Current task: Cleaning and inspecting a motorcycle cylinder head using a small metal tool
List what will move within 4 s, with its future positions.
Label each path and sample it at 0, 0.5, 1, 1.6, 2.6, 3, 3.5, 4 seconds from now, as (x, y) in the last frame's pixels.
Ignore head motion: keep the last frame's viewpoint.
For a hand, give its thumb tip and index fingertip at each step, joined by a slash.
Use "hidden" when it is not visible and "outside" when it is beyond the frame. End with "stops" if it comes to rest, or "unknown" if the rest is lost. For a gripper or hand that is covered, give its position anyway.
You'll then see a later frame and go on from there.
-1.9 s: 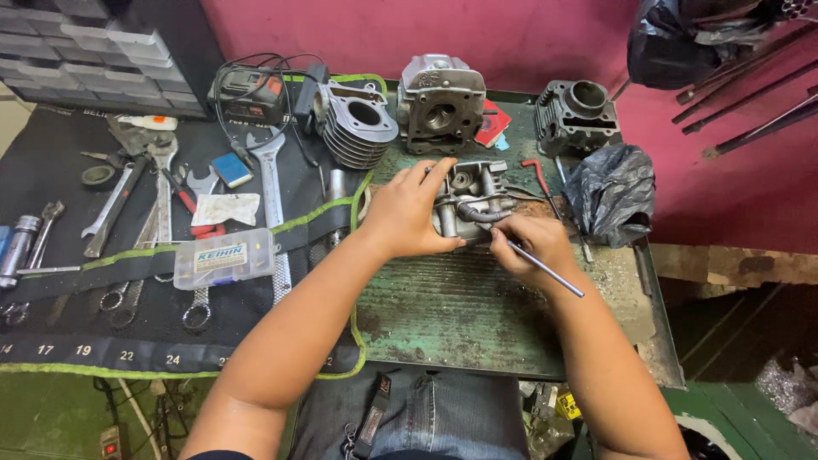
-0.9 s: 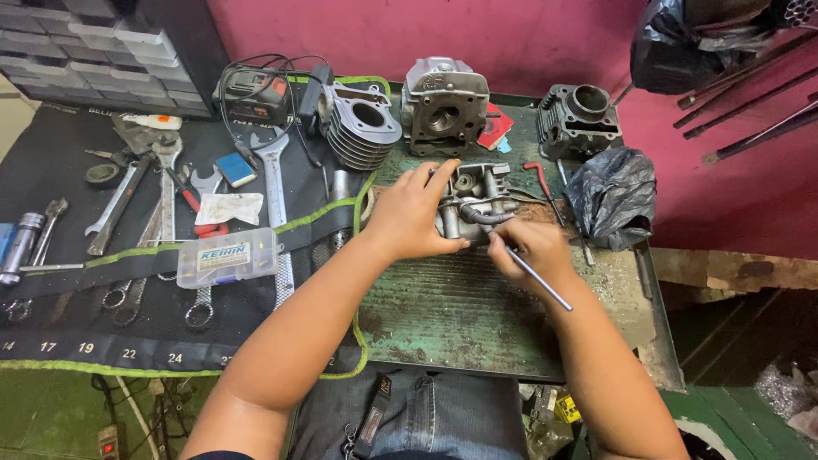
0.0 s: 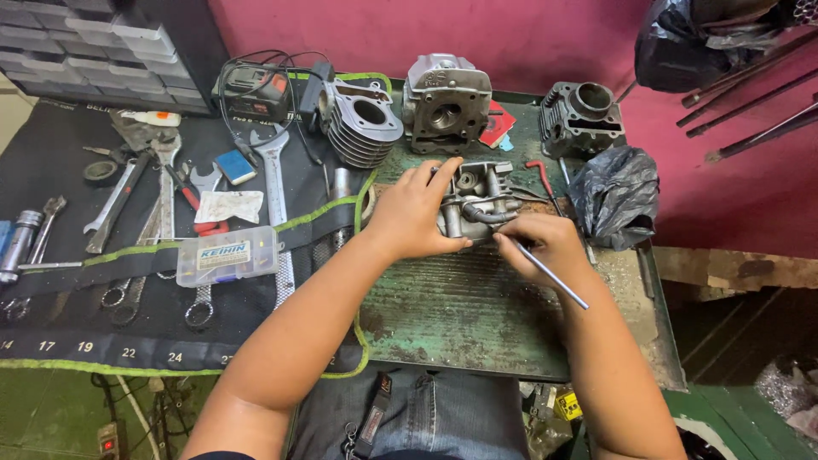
right hand: (494, 235)/(497, 238) (505, 237)/(503, 237) (489, 249)/(488, 252) (500, 234)/(498, 236) (499, 233)/(496, 237) (500, 233)/(499, 235) (500, 232)/(499, 234) (489, 241)/(486, 241)

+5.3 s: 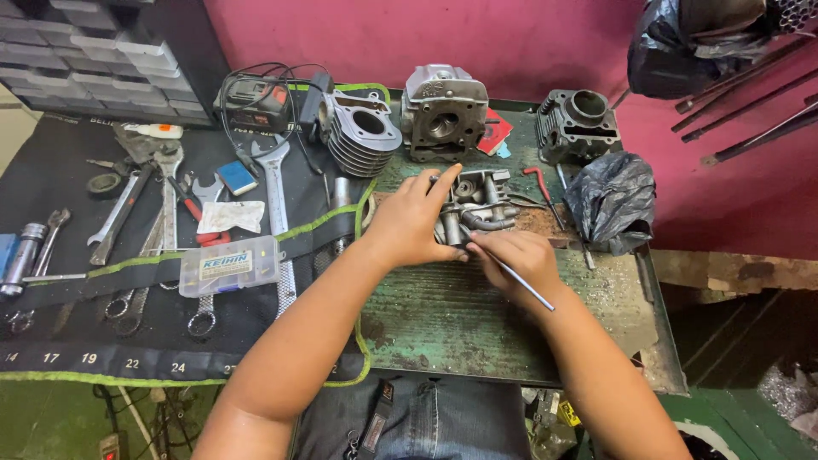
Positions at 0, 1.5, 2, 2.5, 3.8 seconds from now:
thin metal scraper tool: (511, 272) (531, 272) (533, 271) (530, 271) (533, 263)
left hand: (460, 259)/(458, 165) (459, 258)/(467, 170) (456, 262)/(474, 184) (456, 262)/(473, 185) (446, 268)/(467, 181)

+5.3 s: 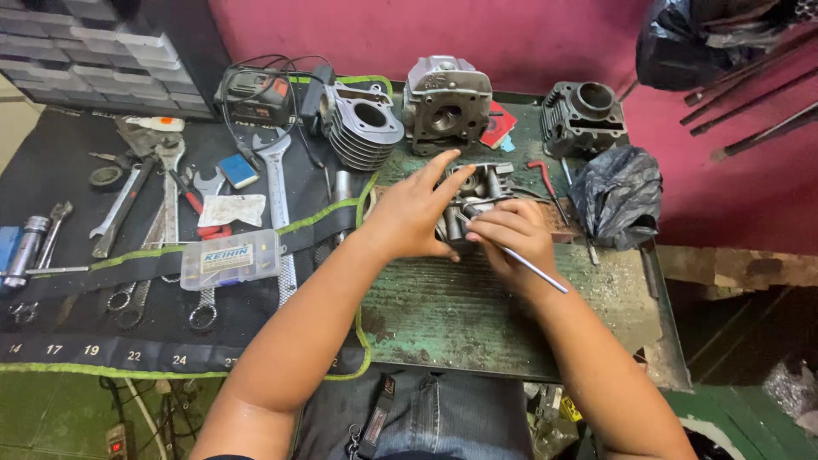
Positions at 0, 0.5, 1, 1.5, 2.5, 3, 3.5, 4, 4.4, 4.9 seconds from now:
thin metal scraper tool: (519, 257) (521, 255) (525, 253) (512, 258) (511, 261) (508, 259) (505, 267) (507, 251) (504, 252) (496, 261)

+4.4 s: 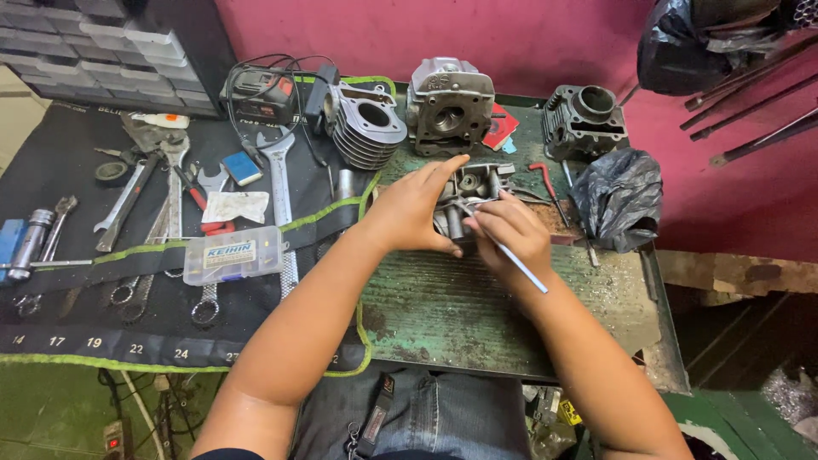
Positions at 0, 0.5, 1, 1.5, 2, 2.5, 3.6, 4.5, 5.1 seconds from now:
thin metal scraper tool: (506, 250) (499, 259) (492, 266) (490, 266) (495, 270) (501, 257) (505, 250) (508, 243) (523, 237)
right hand: (468, 221)/(472, 222) (462, 223)/(464, 221) (455, 232)/(456, 227) (456, 229)/(455, 227) (456, 231)/(458, 228) (470, 222)/(466, 219) (470, 223)/(469, 222) (474, 218)/(474, 215) (481, 217)/(481, 210)

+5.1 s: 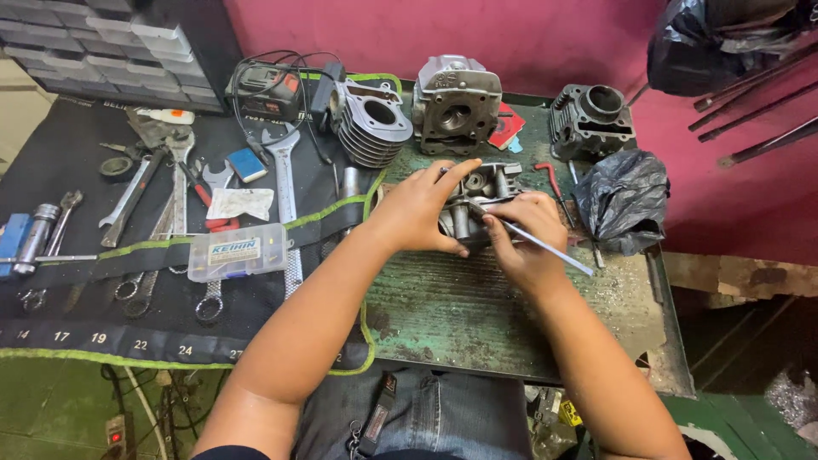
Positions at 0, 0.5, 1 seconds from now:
thin metal scraper tool: (530, 238) (517, 252) (487, 273)
left hand: (464, 261)/(477, 161) (463, 258)/(476, 161) (451, 245)/(477, 164)
right hand: (487, 216)/(488, 210) (484, 221)/(484, 217) (468, 229)/(469, 229)

